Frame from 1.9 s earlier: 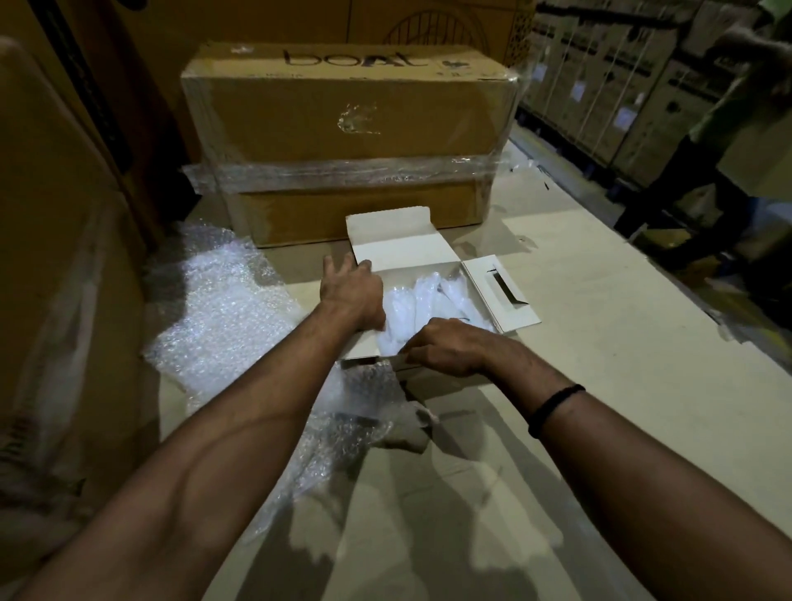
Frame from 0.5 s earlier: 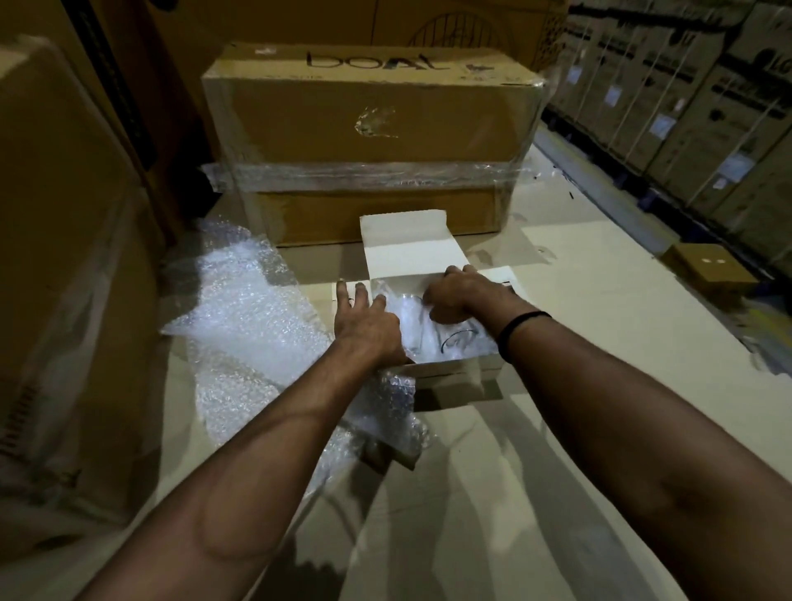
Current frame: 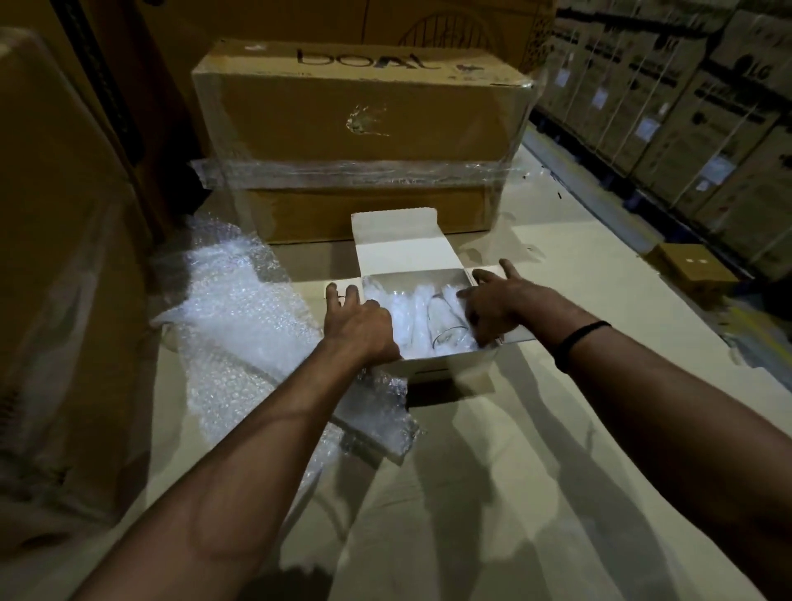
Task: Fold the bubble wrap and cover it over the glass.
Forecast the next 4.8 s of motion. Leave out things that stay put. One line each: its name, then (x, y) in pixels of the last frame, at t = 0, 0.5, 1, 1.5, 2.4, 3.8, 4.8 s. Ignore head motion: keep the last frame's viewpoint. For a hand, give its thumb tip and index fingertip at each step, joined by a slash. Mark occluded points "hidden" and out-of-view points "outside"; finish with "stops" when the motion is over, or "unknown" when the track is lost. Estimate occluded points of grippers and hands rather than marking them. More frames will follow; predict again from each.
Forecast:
clear bubble wrap sheet: (282, 354) (282, 354) (261, 412) (335, 475) (387, 464) (463, 470) (481, 486)
left hand: (402, 349)/(378, 334) (315, 368)/(309, 349) (278, 447)/(217, 385) (280, 461)/(296, 438) (286, 436)/(182, 441) (405, 444)/(416, 443) (391, 476)/(402, 457)
right hand: (484, 343)/(475, 323) (397, 366)/(424, 358) (363, 435)/(357, 422) (514, 524)/(462, 511) (411, 500)/(414, 438) (513, 443)/(488, 420) (535, 457)/(549, 411)

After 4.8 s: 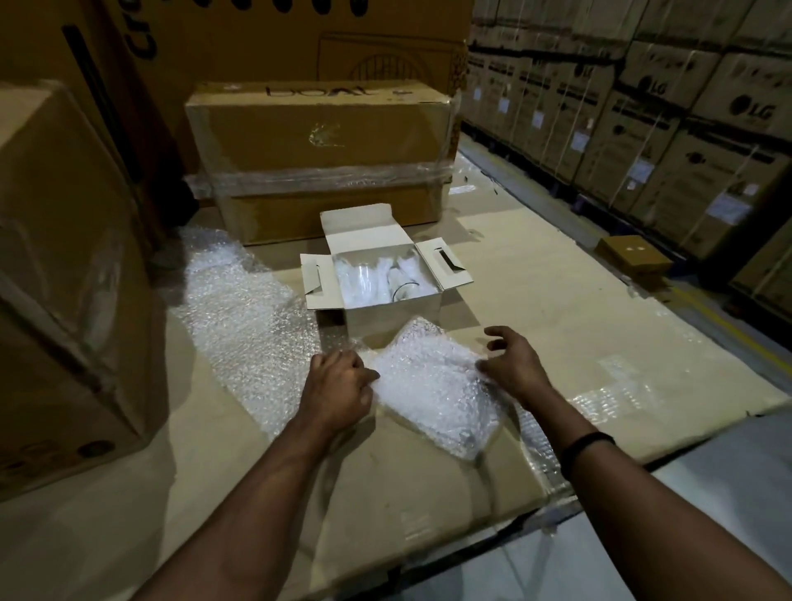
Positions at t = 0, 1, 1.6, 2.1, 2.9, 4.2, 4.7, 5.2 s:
clear bubble wrap sheet: (433, 385) (433, 378) (406, 371) (393, 351) (385, 281) (385, 276) stops
left hand: (365, 388)/(374, 379) (395, 365)/(372, 356) (360, 340)/(360, 353) (341, 311)/(328, 298) (346, 274)/(334, 252) (356, 304)/(352, 288) (354, 306)/(348, 282) (350, 295)/(353, 270)
right hand: (474, 365)/(483, 333) (454, 372)/(455, 346) (451, 357)/(461, 357) (438, 321)/(465, 308) (416, 256)/(409, 244) (427, 290)/(417, 278) (424, 277)/(404, 257) (426, 276)/(426, 264)

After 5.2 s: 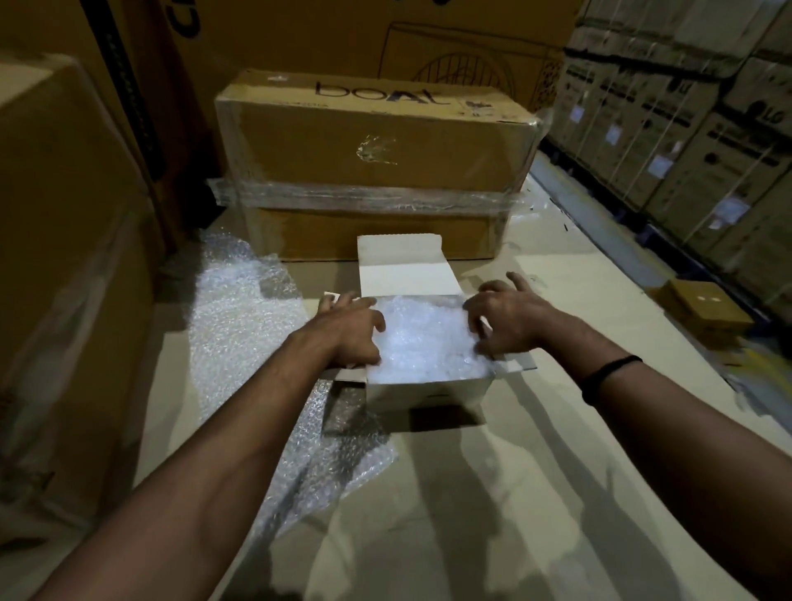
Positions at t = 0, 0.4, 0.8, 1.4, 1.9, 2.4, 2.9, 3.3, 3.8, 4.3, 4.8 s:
left hand: (376, 362)/(385, 324) (382, 376)/(377, 344) (378, 369)/(379, 341) (379, 369)/(379, 341) (378, 373)/(378, 338) (427, 377)/(379, 325) (395, 374)/(377, 331) (400, 369)/(383, 322) (369, 356)/(368, 350) (375, 365)/(381, 307) (378, 360)/(385, 294)
right hand: (475, 349)/(477, 334) (482, 362)/(472, 352) (437, 328)/(422, 311) (450, 297)/(424, 287) (469, 332)/(465, 323) (467, 369)/(468, 347) (455, 376)/(466, 340) (470, 374)/(461, 332) (470, 371)/(467, 347) (473, 370)/(447, 296) (472, 365)/(454, 308)

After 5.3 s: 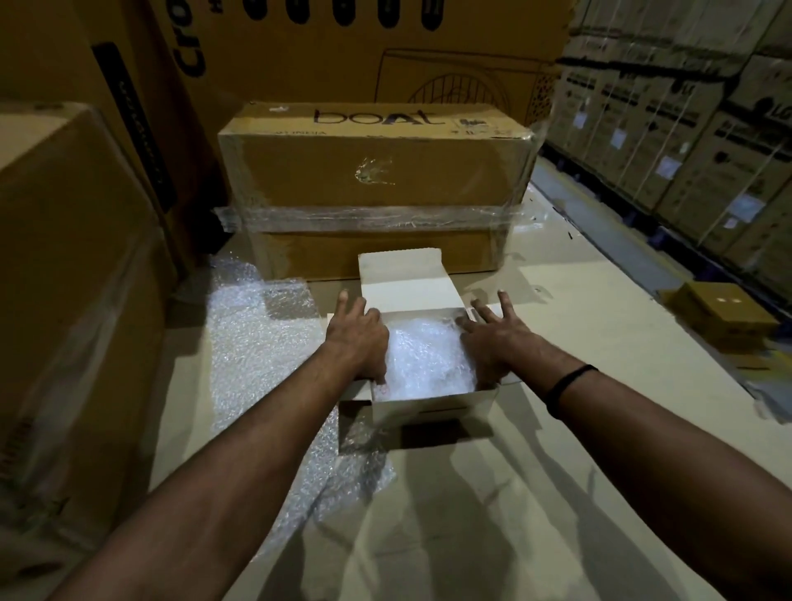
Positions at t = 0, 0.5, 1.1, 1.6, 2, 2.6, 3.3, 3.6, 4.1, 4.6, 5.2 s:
clear bubble wrap sheet: (278, 387) (278, 387) (278, 387) (239, 467) (262, 531) (331, 552) (416, 597) outside outside outside outside
left hand: (387, 379)/(376, 332) (384, 372)/(367, 357) (272, 410)/(273, 395) (249, 434)/(236, 416) (298, 566)/(324, 510) outside/(423, 552) (334, 580)/(334, 514) (248, 578)/(261, 549) (187, 558)/(210, 555) (190, 555)/(187, 568) (218, 564)/(231, 493)
right hand: (483, 385)/(467, 341) (479, 379)/(469, 334) (399, 415)/(397, 406) (357, 491)/(347, 482) (446, 530)/(428, 532) (512, 477)/(545, 436) (543, 473)/(546, 442) (383, 501)/(383, 448) (213, 550)/(234, 483) (319, 537)/(346, 479) (358, 528)/(377, 507)

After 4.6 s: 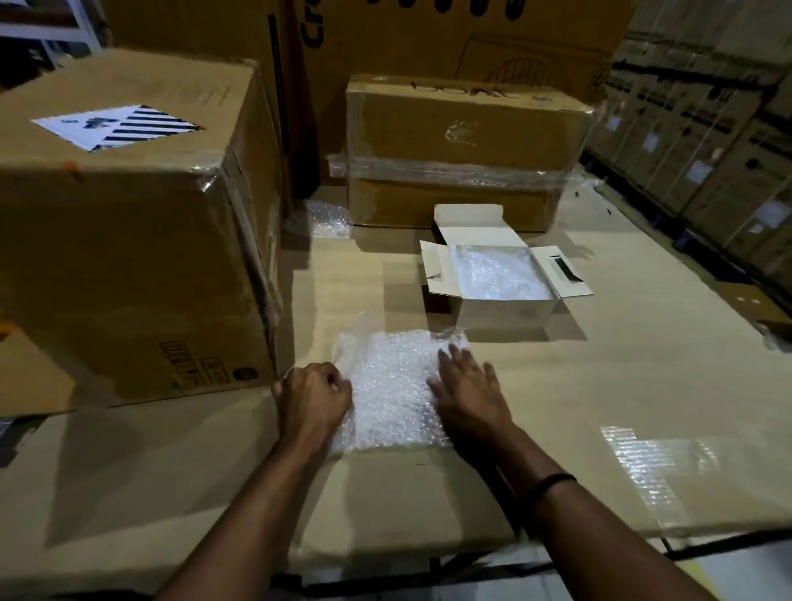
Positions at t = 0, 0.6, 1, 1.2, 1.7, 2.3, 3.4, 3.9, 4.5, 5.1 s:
clear bubble wrap sheet: (396, 389) (414, 384) (471, 385) (481, 359) (500, 292) (489, 291) (490, 295) (493, 293) (497, 316) (496, 314)
left hand: (340, 381)/(339, 388) (358, 389)/(368, 343) (468, 324)/(459, 298) (464, 288)/(463, 287) (468, 230)/(457, 229) (465, 249)/(465, 242) (472, 257)/(472, 255) (466, 256)/(465, 255) (461, 266)/(470, 264) (465, 270)/(463, 272)
right hand: (431, 377)/(445, 349) (462, 372)/(479, 354) (504, 348)/(491, 313) (535, 313)/(530, 294) (537, 229)/(536, 226) (519, 248)/(520, 244) (506, 260)/(495, 256) (523, 261)/(510, 262) (536, 278)/(526, 282) (533, 280)/(538, 291)

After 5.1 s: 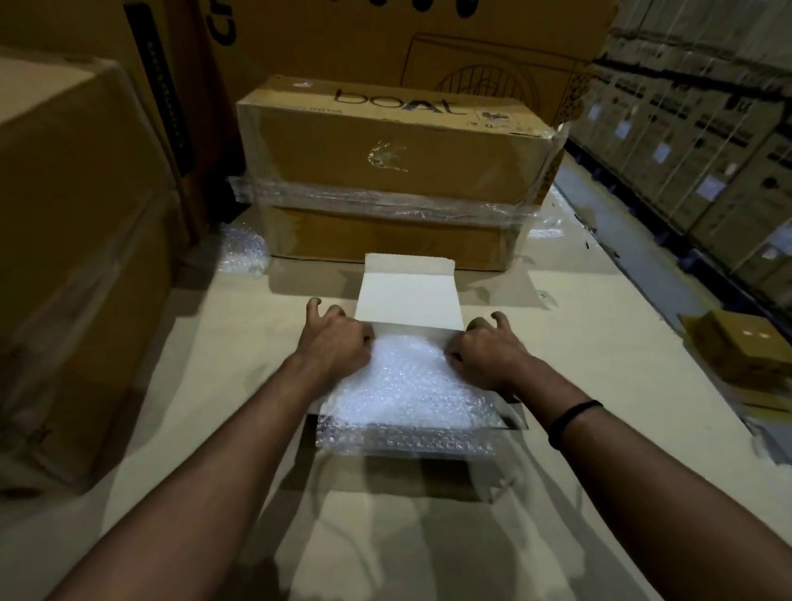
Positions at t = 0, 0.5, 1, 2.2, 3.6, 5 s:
clear bubble wrap sheet: (408, 392) (402, 392) (409, 389) (413, 384) (412, 373) (412, 371)
left hand: (367, 337)/(371, 336) (369, 344)/(373, 343) (366, 340)/(366, 329) (364, 374)/(363, 366) (364, 406)/(389, 412) (392, 404)/(367, 373)
right hand: (454, 353)/(462, 366) (422, 352)/(418, 341) (461, 361)/(459, 368) (468, 383)/(466, 389) (470, 406)/(441, 414) (432, 416)/(448, 352)

